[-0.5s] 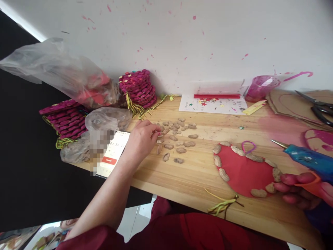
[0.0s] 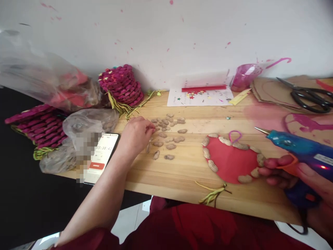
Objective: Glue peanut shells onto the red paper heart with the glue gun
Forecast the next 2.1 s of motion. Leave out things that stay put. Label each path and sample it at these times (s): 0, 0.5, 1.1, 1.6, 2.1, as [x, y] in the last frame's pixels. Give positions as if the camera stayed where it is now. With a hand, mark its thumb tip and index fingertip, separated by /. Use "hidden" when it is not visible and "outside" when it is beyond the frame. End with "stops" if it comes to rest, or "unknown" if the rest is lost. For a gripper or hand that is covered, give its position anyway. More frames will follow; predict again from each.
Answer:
blue hot glue gun: [307, 158] [320, 164] [324, 165] stops
left hand: [151, 128]/[153, 129] [154, 127]/[153, 129] [229, 178]/[228, 182] [230, 178]/[225, 184] [215, 164]/[208, 168]
right hand: [288, 160]/[279, 161] [298, 163]/[284, 163] [295, 163]/[288, 167] [296, 164]/[287, 168] [296, 166]/[284, 167]

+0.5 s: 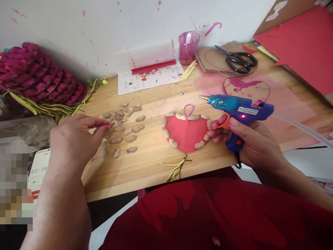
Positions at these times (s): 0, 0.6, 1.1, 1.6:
left hand: [105, 123]/[106, 126] [186, 149]/[187, 153] [188, 149]/[185, 156] [171, 142]/[166, 148]

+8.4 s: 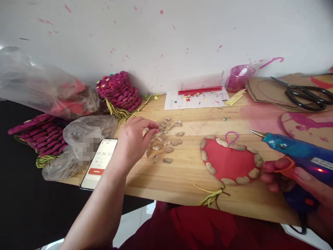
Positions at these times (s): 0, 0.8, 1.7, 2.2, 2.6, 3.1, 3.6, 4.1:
blue hot glue gun: hidden [317, 169] [309, 164] [315, 166] [319, 169] [326, 172] stops
peanut shell: [228, 181] [228, 181] [228, 181] [228, 181] [228, 181] [228, 181] [231, 182] [159, 163]
left hand: [154, 128]/[156, 128] [183, 159]/[187, 158] [174, 135]/[177, 138] [91, 105]/[99, 103] outside [214, 175]/[218, 174] [229, 183]/[227, 183] [168, 160]/[169, 159]

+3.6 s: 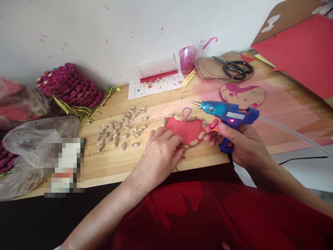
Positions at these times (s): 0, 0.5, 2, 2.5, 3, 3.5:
blue hot glue gun: [229, 118] [228, 119] [228, 118] [227, 118] [229, 118] [222, 118]
peanut shell: [185, 147] [126, 147] hidden hidden hidden hidden
left hand: [183, 147]/[183, 148] [135, 143]/[135, 142] [181, 147]/[181, 146] [168, 140]/[166, 143] [130, 135]/[136, 133] [130, 141]/[133, 140]
right hand: [216, 124]/[212, 128] [212, 126]/[211, 128] [215, 123]/[211, 126] [214, 123]/[211, 128] [212, 124]/[211, 127] [206, 127]/[211, 126]

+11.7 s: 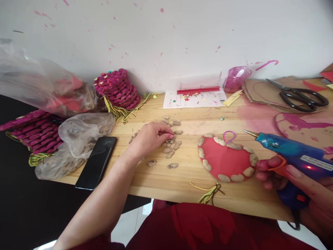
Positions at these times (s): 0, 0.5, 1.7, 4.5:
left hand: [171, 135]/[173, 136] [166, 136]/[170, 136] [169, 143]/[172, 142] [146, 139]/[148, 139]
right hand: [275, 168]/[270, 163] [275, 170]/[268, 163] [273, 167]/[270, 164] [270, 162]/[262, 161]

